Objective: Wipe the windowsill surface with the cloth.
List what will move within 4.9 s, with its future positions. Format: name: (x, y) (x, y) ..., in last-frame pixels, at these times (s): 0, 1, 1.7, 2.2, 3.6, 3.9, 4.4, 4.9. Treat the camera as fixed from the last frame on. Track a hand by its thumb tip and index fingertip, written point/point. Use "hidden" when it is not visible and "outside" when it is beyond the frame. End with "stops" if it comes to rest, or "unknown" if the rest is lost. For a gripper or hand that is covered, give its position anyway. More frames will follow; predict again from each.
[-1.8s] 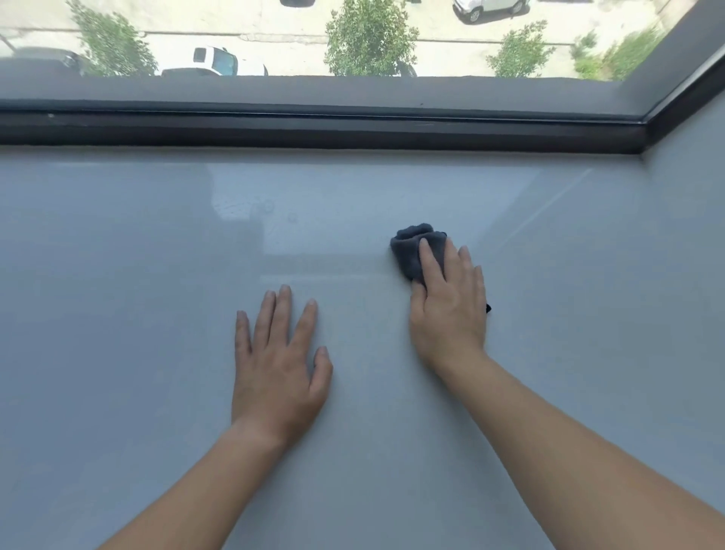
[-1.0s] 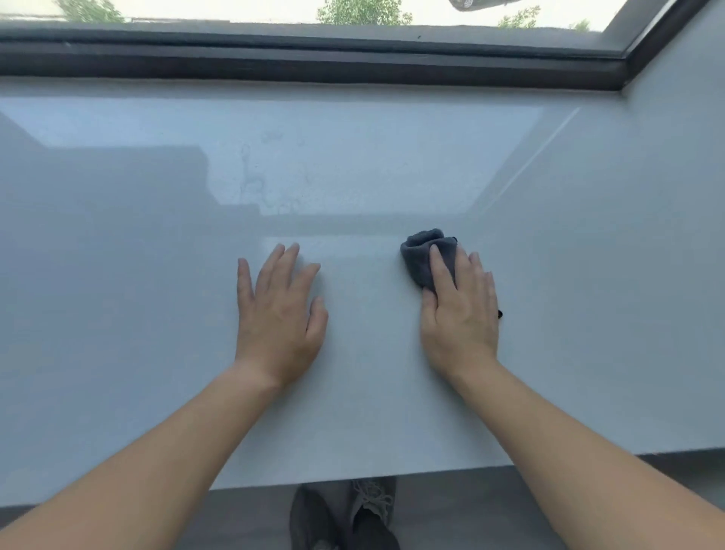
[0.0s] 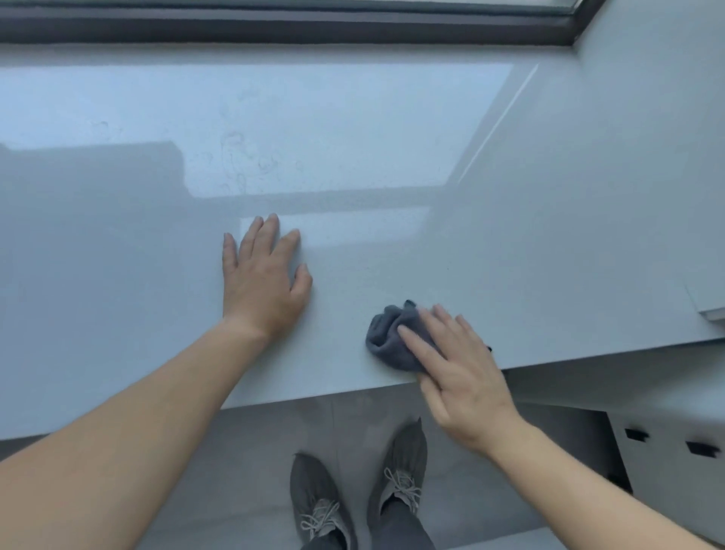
dark gray cloth: (408, 338) (469, 190) (426, 179) (441, 96) (474, 84) (511, 89) (506, 154) (513, 228)
left hand: (297, 265)/(291, 233) (373, 240)/(361, 210) (358, 196)/(351, 179) (350, 154)/(339, 132) (373, 120)/(357, 98) (439, 155)/(417, 132) (441, 166)/(414, 135) (446, 171)/(426, 148)
right hand: (427, 372)/(407, 325) (468, 211)/(469, 174) (438, 197)/(423, 168) (443, 116)/(442, 85) (472, 106)/(475, 77) (508, 109)/(514, 78) (510, 175)/(504, 145) (531, 255)/(512, 218)

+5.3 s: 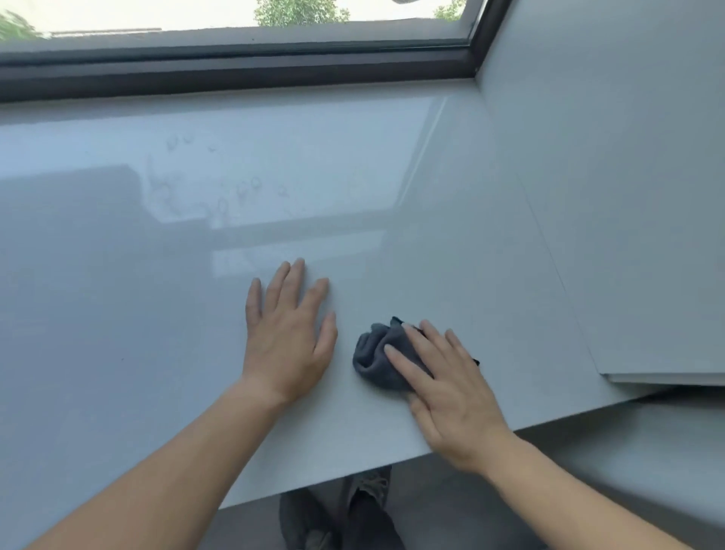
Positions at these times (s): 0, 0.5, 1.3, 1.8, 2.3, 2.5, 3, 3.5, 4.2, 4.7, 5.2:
dark gray cloth: (394, 357) (479, 359) (488, 235) (429, 212) (395, 143) (436, 98) (430, 88) (464, 95) (480, 128) (534, 282) (555, 345)
left hand: (328, 315)/(322, 281) (347, 334)/(332, 301) (371, 289)/(352, 249) (353, 227)/(343, 209) (350, 159)/(340, 131) (352, 158)/(343, 131) (352, 158)/(343, 130) (355, 159)/(345, 133) (418, 225)/(411, 204) (434, 303)/(422, 271) (417, 384)/(402, 341)
right hand: (413, 389)/(392, 345) (486, 392)/(482, 344) (483, 258)/(492, 221) (435, 236)/(432, 199) (399, 166)/(392, 135) (431, 113)/(441, 86) (432, 104)/(437, 75) (467, 114)/(469, 80) (475, 152)/(479, 117) (537, 316)/(535, 271) (563, 387)/(555, 333)

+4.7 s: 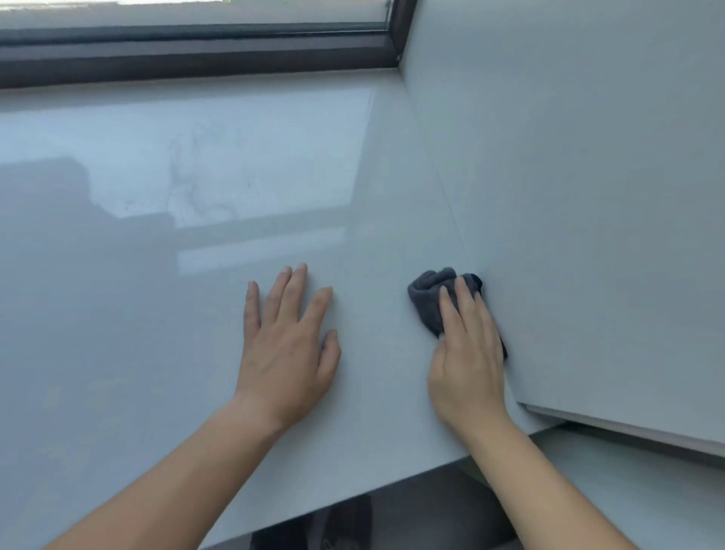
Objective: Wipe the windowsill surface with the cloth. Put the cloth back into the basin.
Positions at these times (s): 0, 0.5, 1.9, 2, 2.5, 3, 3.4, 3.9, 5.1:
dark gray cloth: (446, 304) (464, 376) (250, 526) (224, 544) outside hidden hidden hidden hidden
left hand: (327, 335)/(321, 295) (299, 435)/(292, 379) (219, 491)/(219, 494) (190, 516)/(190, 510) unknown
right hand: (449, 342)/(447, 291) (471, 423)/(465, 363) (263, 527)/(262, 491) (239, 541)/(250, 481) outside unknown

